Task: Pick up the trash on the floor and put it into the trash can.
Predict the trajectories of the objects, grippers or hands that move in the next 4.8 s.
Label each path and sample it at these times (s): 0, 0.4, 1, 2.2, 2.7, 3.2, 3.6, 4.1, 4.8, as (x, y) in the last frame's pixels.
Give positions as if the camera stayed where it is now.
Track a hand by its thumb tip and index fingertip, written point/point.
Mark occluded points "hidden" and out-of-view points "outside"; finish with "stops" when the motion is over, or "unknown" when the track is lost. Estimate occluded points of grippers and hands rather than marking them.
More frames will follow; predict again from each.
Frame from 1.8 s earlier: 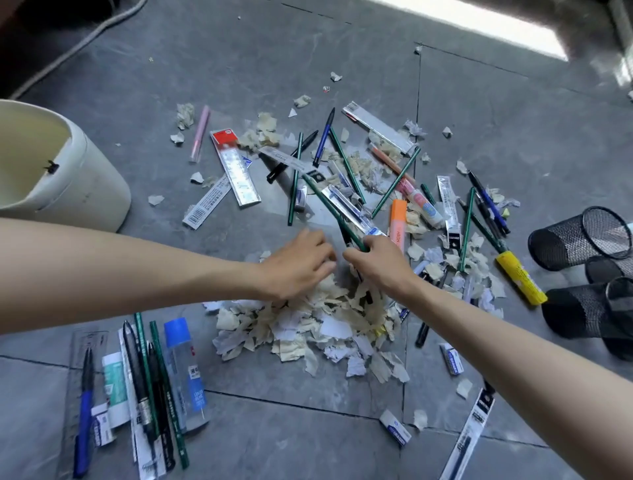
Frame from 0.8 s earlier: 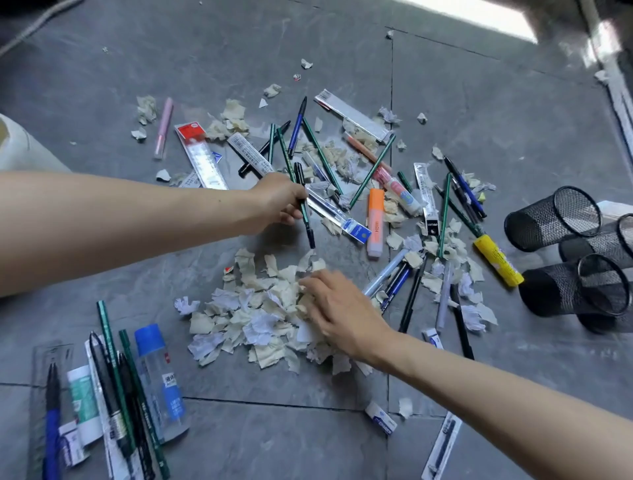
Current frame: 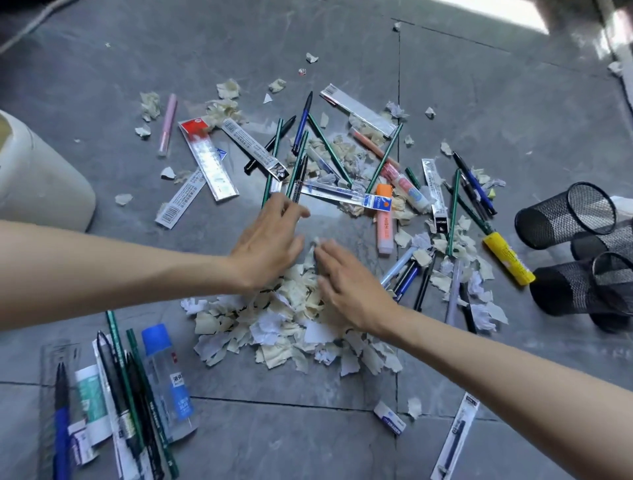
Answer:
large pile of torn paper scraps: (292, 319) (329, 325) (358, 352) (313, 336) (315, 353) (317, 325) (305, 357) (310, 324) (324, 286)
white eraser with blue sleeve: (390, 418) (390, 418) (390, 418) (392, 423) (270, 390) (124, 392) (125, 383) stops
bunch of blue and black pens: (408, 275) (408, 275) (423, 313) (443, 286) (434, 286) stops
left hand: (304, 231)/(306, 208) (296, 324)/(303, 278) (361, 325)/(360, 285) (377, 410)/(389, 392) (228, 381)/(269, 366) (83, 377)/(128, 364) (218, 378)/(212, 328) (298, 329)/(275, 295) (329, 282)/(318, 260)
right hand: (314, 274)/(316, 239) (386, 294)/(370, 251) (420, 281)/(408, 285) (444, 339)/(418, 315) (335, 381)/(343, 295) (218, 355)/(202, 306) (229, 335)/(219, 298) (317, 305)/(322, 265) (335, 282)/(323, 266)

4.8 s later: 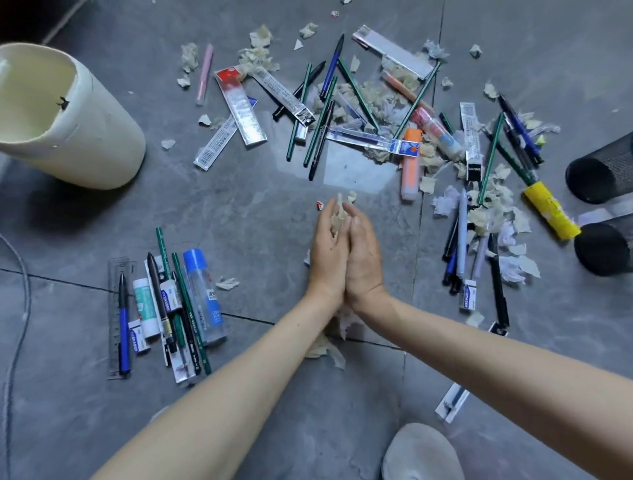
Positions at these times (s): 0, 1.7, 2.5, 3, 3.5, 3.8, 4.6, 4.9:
large pile of torn paper scraps: (341, 223) hidden hidden hidden hidden (49, 139) stops

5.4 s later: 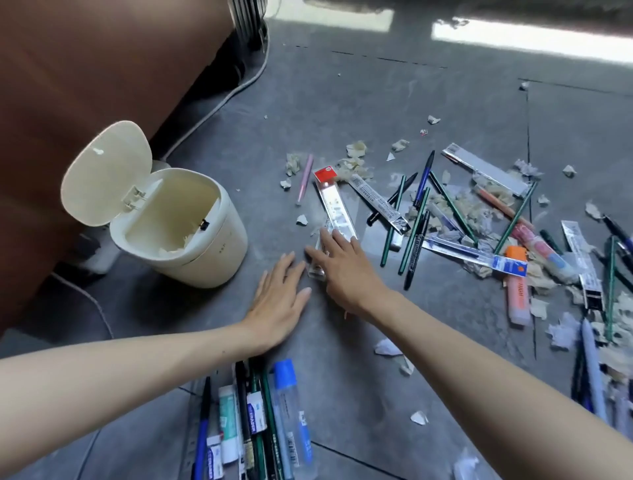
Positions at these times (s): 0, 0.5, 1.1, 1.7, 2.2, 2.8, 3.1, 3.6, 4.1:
blue-topped refill packet: (318, 259) (345, 234) (299, 291) (296, 316) stops
pink pen: (305, 179) (305, 179) (305, 179) (305, 174) (325, 207) (335, 214) (337, 205) (383, 200) (365, 210)
red-topped refill packet: (334, 203) (334, 203) (334, 203) (334, 203) (334, 203) (348, 216) (370, 217) (385, 210) (404, 217)
black-topped refill packet: (379, 204) (379, 204) (379, 204) (369, 196) (364, 207) (367, 236) (374, 234) (404, 236) (421, 234)
left hand: (305, 285)/(301, 253) (319, 277)/(323, 253) (309, 287)/(299, 279) (308, 203)/(304, 188) (333, 228)/(316, 224) (343, 244)/(332, 225) (339, 235)/(337, 225) (367, 229)/(374, 217) (350, 237)/(353, 234)
right hand: (330, 270)/(310, 239) (367, 255)/(354, 251) (330, 292)/(332, 259) (358, 230)/(357, 221) (361, 222)/(368, 222) (348, 246)/(368, 237) (366, 225)/(364, 226) (388, 220)/(374, 217) (411, 202)/(394, 221)

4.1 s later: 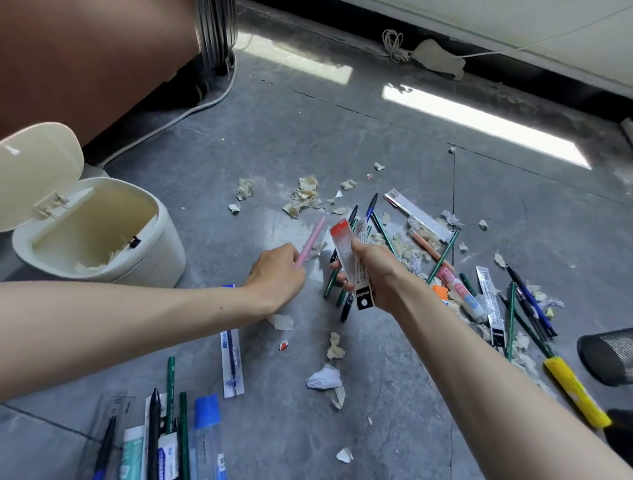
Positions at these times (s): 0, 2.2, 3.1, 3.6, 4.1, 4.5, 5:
small pile of torn paper scraps: (304, 196) (312, 183) (295, 184) (290, 201) (290, 215) (305, 229) (330, 286)
green pencil and black pen: (345, 300) (345, 300) (345, 300) (390, 309) (393, 302) stops
red-topped refill packet: (345, 252) (359, 214) (366, 215) (371, 214) (377, 231) stops
black-topped refill packet: (360, 269) (365, 213) (370, 214) (377, 217) (382, 229) stops
blue-topped refill packet: (409, 294) (409, 294) (410, 330) (411, 348) (413, 373) stops
green pencil: (343, 250) (343, 250) (343, 250) (343, 250) (331, 268) (346, 241) (356, 255)
left hand: (294, 267)/(296, 264) (364, 180)/(362, 166) (386, 178)/(381, 177) (342, 229)/(350, 213) (269, 187)/(248, 172) (307, 176)/(299, 162) (343, 252)/(347, 255)
right hand: (352, 239)/(335, 256) (362, 227)/(384, 210) (373, 238)/(390, 213) (376, 244)/(395, 217) (339, 235)/(354, 211) (332, 258)/(328, 220) (353, 266)/(362, 234)

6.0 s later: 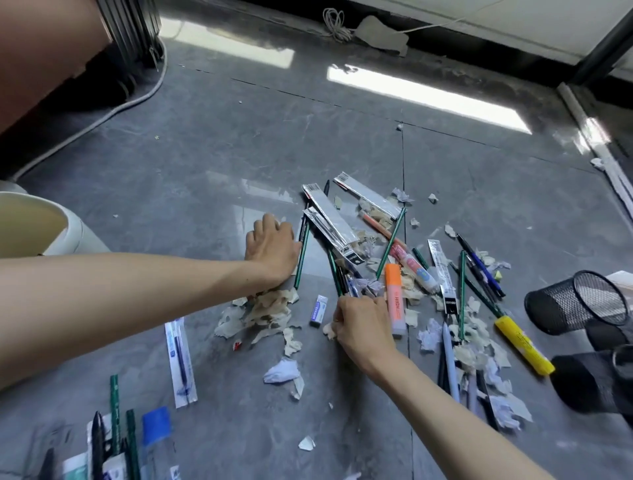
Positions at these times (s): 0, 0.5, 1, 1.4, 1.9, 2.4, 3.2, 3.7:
small pile of torn paper scraps: (265, 313) (294, 333) (311, 368) (296, 402) (315, 414) (293, 418) (309, 423) (314, 423)
blue-topped refill packet: (354, 289) (368, 322) stops
white eraser with blue sleeve: (318, 310) (318, 310) (334, 299) (321, 310) stops
left hand: (298, 236)/(288, 233) (280, 298)/(278, 267) (295, 361)/(310, 331) (258, 357)/(264, 317) (299, 403)/(318, 369) (267, 440)/(276, 378) outside/(278, 410) outside/(305, 362)
right hand: (338, 316)/(336, 315) (305, 318)/(322, 296) (332, 309)/(331, 284) (329, 354)/(308, 313) (348, 379)/(339, 365) (289, 395)/(284, 363) outside/(317, 439) outside/(352, 389)

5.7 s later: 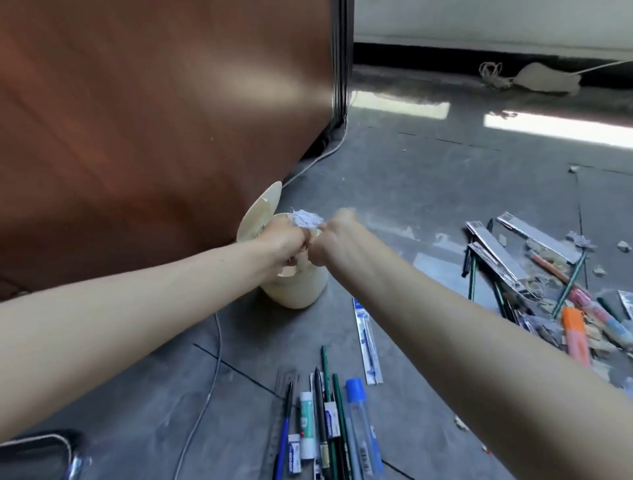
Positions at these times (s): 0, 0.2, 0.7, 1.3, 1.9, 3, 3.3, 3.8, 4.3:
small pile of torn paper scraps: (305, 224) (291, 241) (292, 259) (284, 266) (284, 266) (284, 266) (284, 266) (284, 266) hidden
blue-topped refill packet: (544, 356) (544, 356) (544, 356) (544, 356) (544, 356) (544, 356) (544, 356) (544, 356) (535, 342)
white eraser with blue sleeve: (495, 336) (495, 336) (495, 336) (495, 336) (495, 336) (495, 336) (495, 336) (495, 336) (504, 357)
small crumpled white paper scrap: (461, 424) (461, 424) (461, 424) (461, 424) (480, 415) hidden hidden hidden hidden
small red and white scrap: hidden (486, 441) (486, 441) (486, 441) (491, 443) (289, 268) hidden hidden hidden
left hand: (302, 246)/(313, 236) (283, 244)/(289, 238) (295, 240)/(285, 237) (375, 312)/(383, 310) (467, 415)/(471, 399) (277, 251)/(285, 223) (291, 249)/(295, 220) (493, 310)/(499, 314) (497, 336)/(496, 336)
right hand: (319, 239)/(314, 221) (315, 219)/(290, 223) (324, 214)/(302, 234) (449, 370)/(449, 372) (485, 444)/(495, 437) (305, 250)/(296, 244) (330, 243)/(312, 239) (570, 334)/(544, 329) (543, 386)/(521, 364)

